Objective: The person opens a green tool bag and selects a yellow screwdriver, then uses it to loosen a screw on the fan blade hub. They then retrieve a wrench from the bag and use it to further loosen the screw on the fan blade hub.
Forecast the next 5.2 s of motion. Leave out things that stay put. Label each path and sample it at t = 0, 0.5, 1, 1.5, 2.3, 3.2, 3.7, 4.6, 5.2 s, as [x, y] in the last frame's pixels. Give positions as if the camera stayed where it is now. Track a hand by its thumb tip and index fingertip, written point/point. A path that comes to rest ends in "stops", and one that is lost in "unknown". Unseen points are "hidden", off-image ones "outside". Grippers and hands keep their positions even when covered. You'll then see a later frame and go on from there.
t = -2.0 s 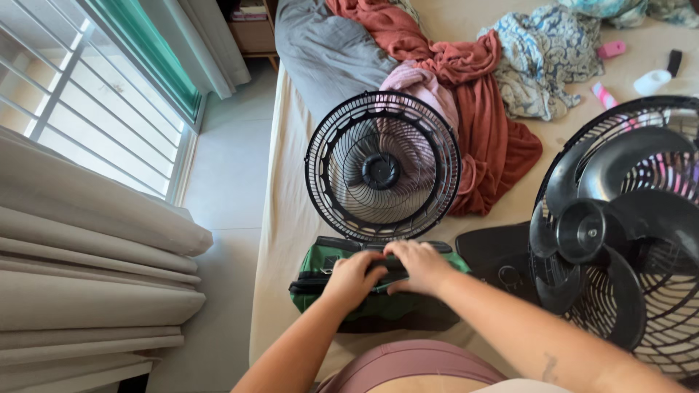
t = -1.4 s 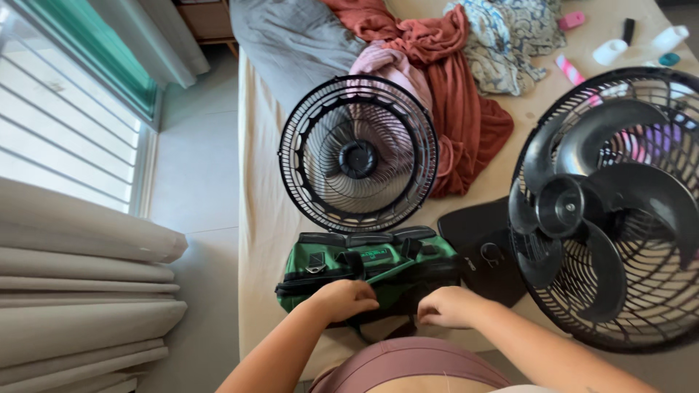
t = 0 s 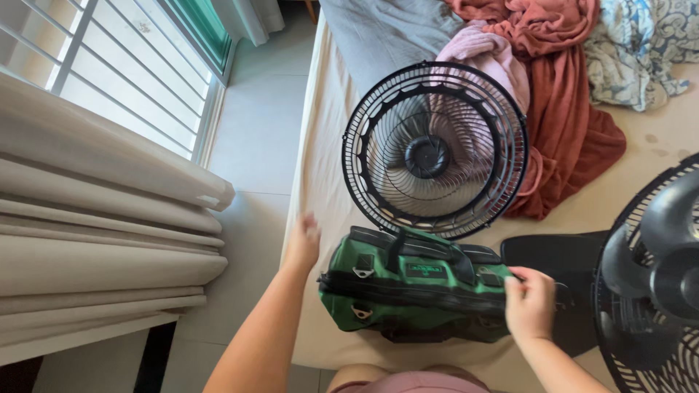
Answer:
green and black tool bag: [415, 286] [418, 282] [422, 278] [421, 280] [424, 288] [411, 293] [423, 304] [434, 299] [436, 301]
left hand: [318, 229]/[311, 213] [318, 283]/[318, 276] [326, 276]/[313, 264] [307, 272]/[313, 270] [324, 274]/[325, 270] [390, 294]/[402, 283] [400, 285]/[409, 282] [408, 232]/[414, 227] [410, 309]/[419, 305]
right hand: [510, 280]/[513, 273] [328, 278]/[327, 274] [317, 275]/[316, 268] [324, 272]/[320, 273] [328, 276]/[328, 275] [414, 301]/[416, 296] [527, 321]/[531, 319] [466, 384]/[454, 371] [455, 375]/[439, 362]

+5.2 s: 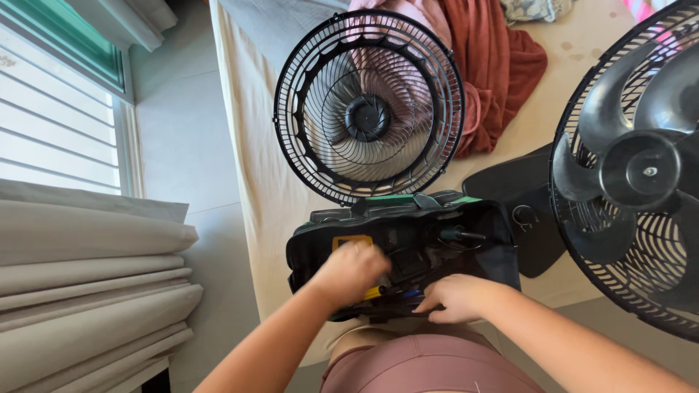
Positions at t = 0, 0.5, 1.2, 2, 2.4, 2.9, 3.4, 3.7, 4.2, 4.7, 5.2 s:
green and black tool bag: [402, 257] [404, 261] [404, 258] [407, 274] stops
yellow screwdriver: [371, 293] [371, 293] [401, 285] [432, 324] [556, 336] [626, 288] [553, 195] [573, 169] [589, 154] [595, 154] hidden
left hand: [375, 276]/[383, 268] [359, 314]/[339, 326] [359, 314]/[346, 314] [426, 311]/[429, 293] [581, 258]/[578, 239] [673, 230]/[666, 222] [596, 175]/[595, 167] [614, 168]/[616, 163] [629, 164]/[627, 159] [634, 165]/[631, 160] [632, 167]/[633, 158]
right hand: [434, 321]/[418, 313] [398, 298]/[402, 296] [425, 280]/[417, 271] [441, 286]/[421, 276] [489, 320]/[485, 286] [528, 286]/[527, 265] [508, 205]/[507, 197] [529, 187]/[521, 182] [548, 178]/[537, 177] [551, 174]/[540, 167] [554, 175]/[557, 166]

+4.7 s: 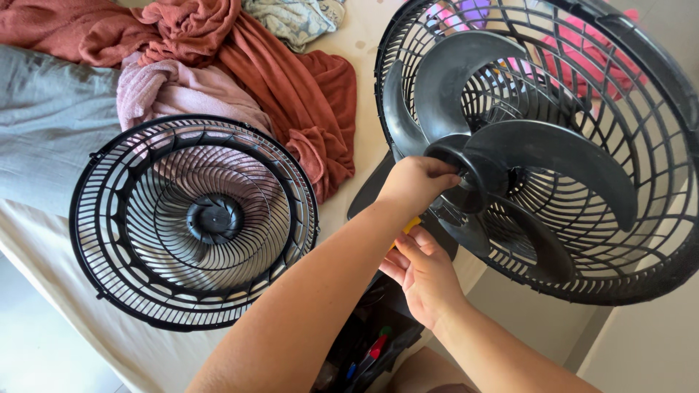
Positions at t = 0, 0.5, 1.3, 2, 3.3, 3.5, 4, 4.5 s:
yellow screwdriver: [412, 224] hidden hidden [414, 206] [398, 207] [397, 215] [398, 216] [377, 227]
left hand: [456, 181]/[453, 172] [456, 184]/[453, 171] [446, 188]/[451, 167] [450, 179]/[456, 168] [388, 227]/[373, 211] [389, 236]/[374, 221] [390, 224]/[386, 229] [368, 241]/[356, 235]
right hand: [400, 232]/[391, 225] [404, 230]/[402, 216] [405, 218]/[402, 216] [410, 213]/[397, 205] [560, 131]/[543, 94] [547, 139]/[536, 101] [538, 134]/[542, 111] unknown

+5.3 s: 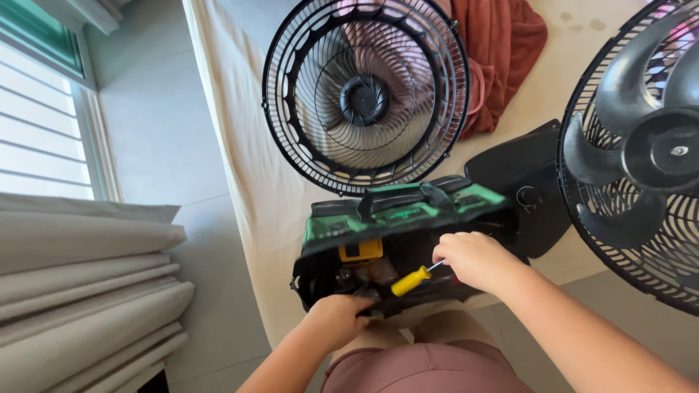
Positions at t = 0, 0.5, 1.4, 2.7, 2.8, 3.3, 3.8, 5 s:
yellow screwdriver: [417, 277] [412, 258] hidden hidden hidden hidden [379, 308] [379, 308]
left hand: [365, 322]/[371, 302] [366, 345]/[380, 318] [353, 294]/[354, 289] [393, 306]/[398, 289] [402, 307]/[403, 301] [392, 305]/[392, 285] [365, 286]/[369, 257] [375, 283]/[367, 287]
right hand: [443, 262]/[435, 261] [400, 292]/[398, 283] [396, 314]/[389, 299] [446, 296]/[435, 284] [447, 302]/[432, 289] [425, 289]/[420, 281] [428, 287]/[428, 275] [404, 294]/[395, 264]

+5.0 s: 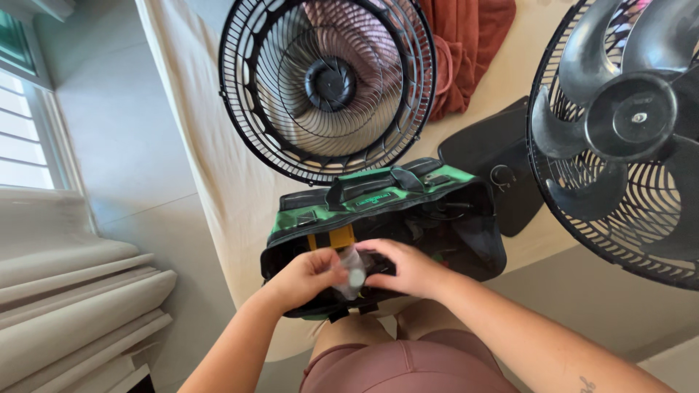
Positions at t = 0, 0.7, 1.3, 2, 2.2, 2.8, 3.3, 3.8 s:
small clear plastic bag: [351, 273] [322, 246] [318, 226] [354, 264] stops
left hand: [343, 272]/[335, 277] [278, 259]/[285, 231] [299, 278]/[283, 238] [335, 309]/[337, 302] [336, 252]/[337, 231] [314, 199]/[330, 177] [319, 196]/[333, 176] [311, 234]/[306, 209]
right hand: [372, 281]/[362, 251] [374, 301]/[360, 269] [376, 276]/[367, 255] [394, 296]/[389, 282] [408, 330]/[390, 303] [419, 307]/[401, 299] [400, 243]/[396, 242] [417, 163]/[418, 163]

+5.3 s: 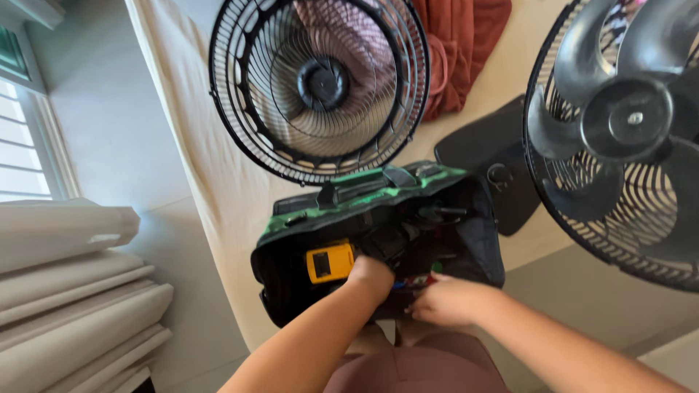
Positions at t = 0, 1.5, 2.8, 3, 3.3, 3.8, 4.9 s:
green plastic tube case: [437, 267] [437, 267] [437, 267] [437, 267] [435, 272] [432, 281] outside
left hand: [382, 285]/[382, 282] [410, 278]/[420, 265] [412, 288]/[424, 277] [408, 290]/[422, 282] [405, 286]/[414, 282] [415, 312]/[416, 277] outside
right hand: [421, 316]/[422, 318] [422, 302]/[415, 302] [445, 257]/[441, 258] [441, 266]/[435, 265] [433, 275]/[426, 276] [475, 275]/[451, 256] outside

